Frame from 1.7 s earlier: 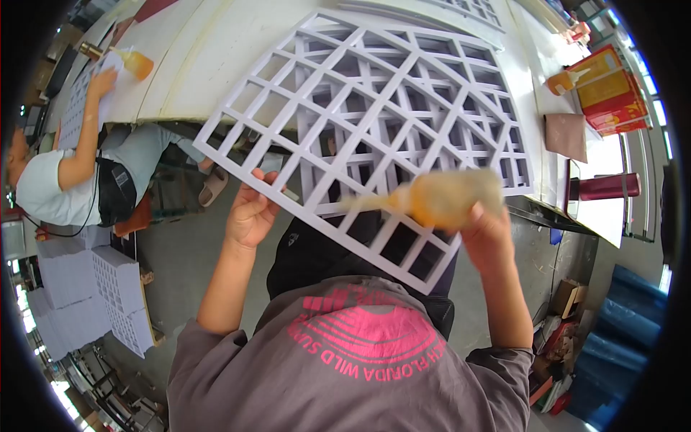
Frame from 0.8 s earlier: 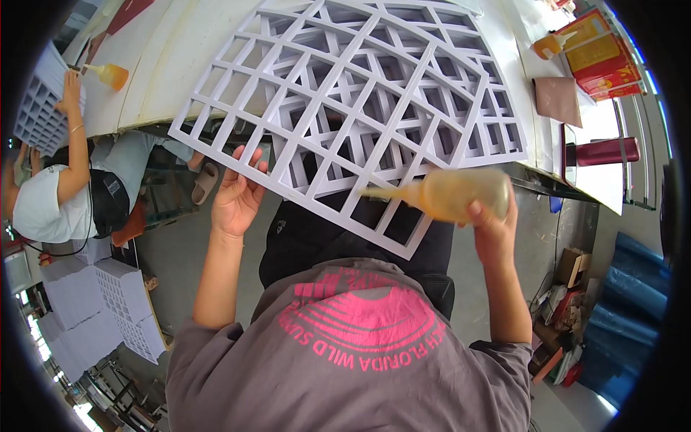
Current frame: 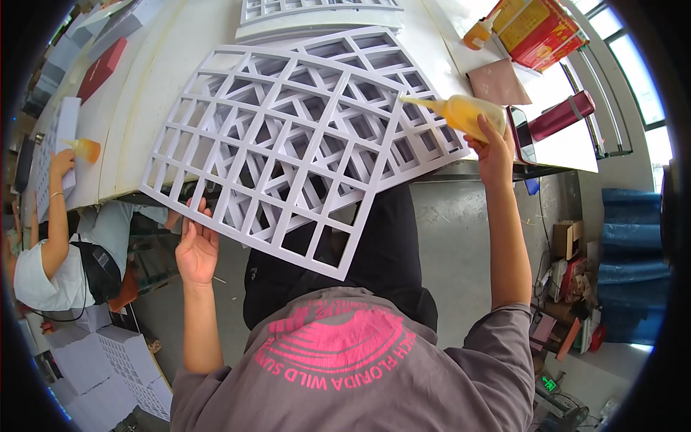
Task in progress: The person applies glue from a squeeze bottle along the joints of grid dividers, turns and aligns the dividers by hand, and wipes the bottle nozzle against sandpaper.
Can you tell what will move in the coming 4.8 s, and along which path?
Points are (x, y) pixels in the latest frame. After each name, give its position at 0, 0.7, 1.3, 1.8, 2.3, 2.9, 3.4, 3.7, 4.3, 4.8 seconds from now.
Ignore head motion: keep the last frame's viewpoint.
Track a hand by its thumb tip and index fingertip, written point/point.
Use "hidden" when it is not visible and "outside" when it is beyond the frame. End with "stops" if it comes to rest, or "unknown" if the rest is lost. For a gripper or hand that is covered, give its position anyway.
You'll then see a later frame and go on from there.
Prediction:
yellow glue squeeze bottle: (470, 114) (433, 253) (506, 141) (492, 106) (494, 104) (489, 105) (487, 105) (488, 106) hidden hidden
white grid divider: (268, 146) (270, 162) (245, 130) (257, 69) outside stops
left hand: (191, 225)/(191, 200) (189, 221)/(191, 197) (184, 225)/(177, 201) (187, 144)/(182, 124) (327, 5)/(330, 9) unknown
right hand: (482, 118)/(483, 116) (455, 253)/(440, 233) (525, 147)/(509, 139) (507, 120)/(490, 105) (510, 118)/(491, 101) (503, 118)/(485, 99) (503, 119)/(483, 100) (497, 122)/(481, 103) (497, 122)/(477, 103) (493, 119)/(474, 103)

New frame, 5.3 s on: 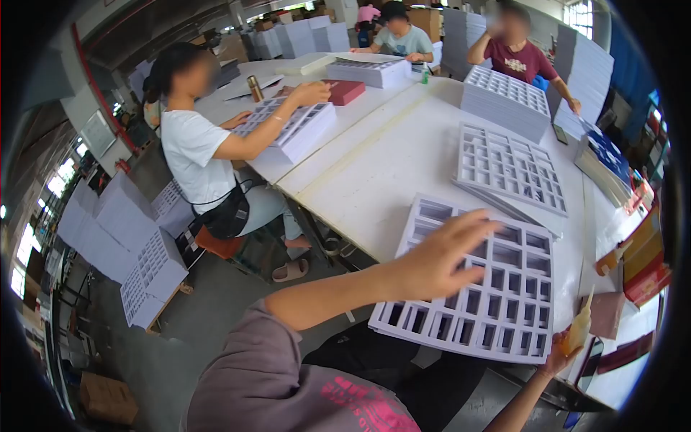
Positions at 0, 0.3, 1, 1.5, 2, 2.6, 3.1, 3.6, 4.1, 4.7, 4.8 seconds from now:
yellow glue squeeze bottle: (578, 329) (579, 333) (593, 306) (557, 252) (550, 257) (509, 281) (415, 312) (574, 307) (560, 313) (458, 357) (439, 359)
white grid divider: (475, 286) (477, 287) (476, 321) (469, 323) (467, 322) (468, 318) stops
left hand: (478, 274)/(497, 223) (399, 284)/(384, 252) (410, 395)/(417, 398) (406, 375)/(416, 377) (407, 376)/(417, 374) (407, 377)/(421, 372) (406, 380)/(419, 376) (405, 361)/(415, 366) (408, 369)/(418, 367) stops
right hand: (580, 345)/(575, 323) (583, 353)/(578, 327) (600, 315)/(606, 305) (558, 251)/(573, 253) (557, 252)/(560, 261) (517, 280)/(520, 283) (426, 314)/(436, 307) (584, 309)/(582, 310) (569, 313)/(566, 314) (458, 364)/(477, 357) (446, 368)/(466, 357)

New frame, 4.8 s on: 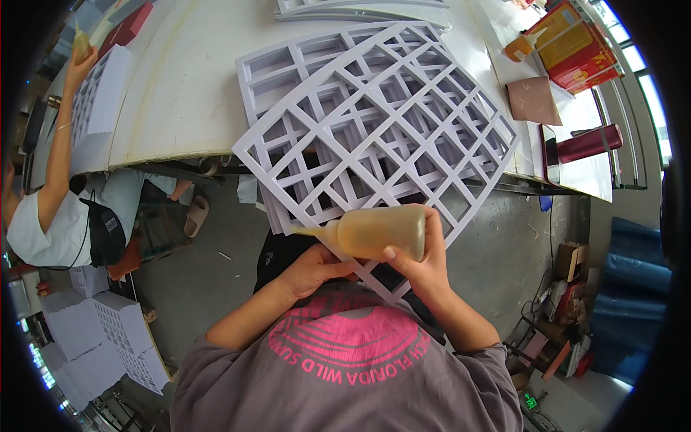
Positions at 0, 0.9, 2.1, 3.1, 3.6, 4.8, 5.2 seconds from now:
yellow glue squeeze bottle: (376, 233) (533, 171) (556, 194) (430, 298) (352, 87) (284, 201) (355, 43)
white grid divider: (378, 149) (389, 145) (388, 146) (372, 167) (309, 167) (283, 167) (299, 157)
left hand: (353, 265)/(364, 247) (332, 251)/(351, 244) (319, 267)/(328, 234) (313, 258)/(325, 230) (214, 228)/(232, 218) (196, 233)/(210, 215) (235, 251)/(233, 229)
right hand: (391, 244)/(409, 210) (548, 175)/(543, 174) (566, 198)/(565, 198) (449, 309)/(448, 274) (372, 83)/(370, 74) (292, 190)/(295, 175) (362, 36)/(371, 40)

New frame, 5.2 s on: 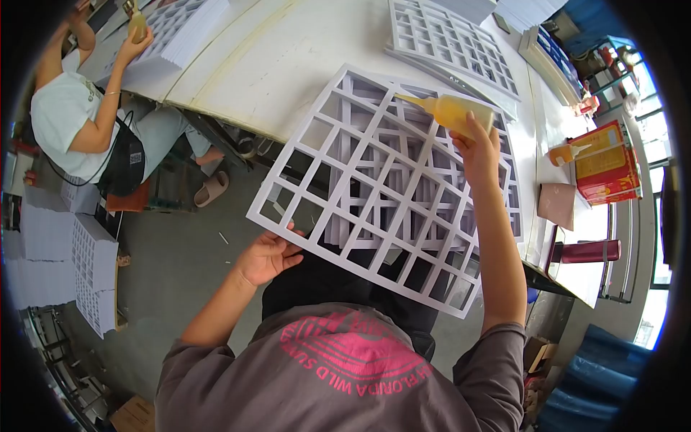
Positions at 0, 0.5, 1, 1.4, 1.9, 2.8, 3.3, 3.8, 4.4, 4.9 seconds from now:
yellow glue squeeze bottle: (461, 114) (422, 186) (484, 162) (485, 172) (436, 264) (464, 277) (528, 248) (528, 255) (452, 320) (521, 269)
white grid divider: (378, 186) (376, 188) (372, 185) (376, 185) (384, 183) (383, 179) (377, 170) (380, 173) (372, 187) (377, 176)
left hand: (281, 243)/(289, 222) (281, 242)/(296, 227) (264, 209)/(275, 195) (294, 241)/(307, 223) (296, 230)/(307, 214) (290, 214)/(295, 195) (274, 187)/(281, 168) (278, 190)/(291, 175) (278, 188)/(295, 176) (272, 190)/(288, 164)
right hand: (471, 114)/(471, 116) (435, 186)/(435, 177) (499, 165)/(492, 160) (497, 175)/(497, 170) (454, 269)/(451, 246) (472, 285)/(482, 265) (539, 257)/(537, 248) (537, 260)/(538, 254) (468, 326)/(464, 307) (537, 279)/(524, 268)

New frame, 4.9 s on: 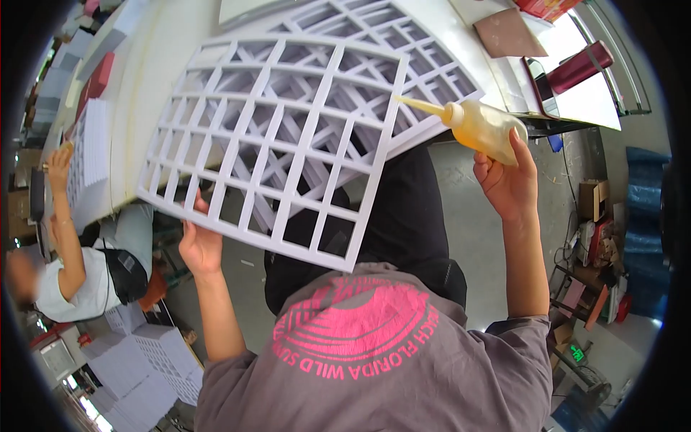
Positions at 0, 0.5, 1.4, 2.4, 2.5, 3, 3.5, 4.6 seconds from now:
yellow glue squeeze bottle: (486, 130) (484, 46) (472, 30) (458, 27) stops
white grid divider: (270, 140) (236, 114) (260, 22) (263, 24) stops
left hand: (187, 224)/(189, 194) (186, 218)/(178, 201) (232, 96)/(228, 83) stops
right hand: (515, 131)/(491, 125) (509, 50)/(489, 47) (501, 49)/(465, 27) (494, 44)/(454, 27) (494, 45)/(454, 28) (492, 43)/(452, 27) (492, 42)/(454, 27) (487, 40)/(452, 28)

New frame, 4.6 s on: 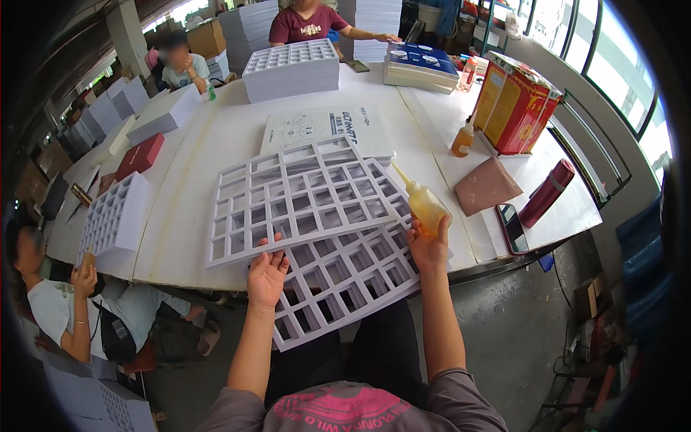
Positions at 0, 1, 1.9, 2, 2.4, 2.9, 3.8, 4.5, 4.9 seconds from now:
white grid divider: (297, 200) (297, 199) (297, 200) (297, 200) (297, 200) (297, 199) (297, 199) (309, 135) (307, 126)

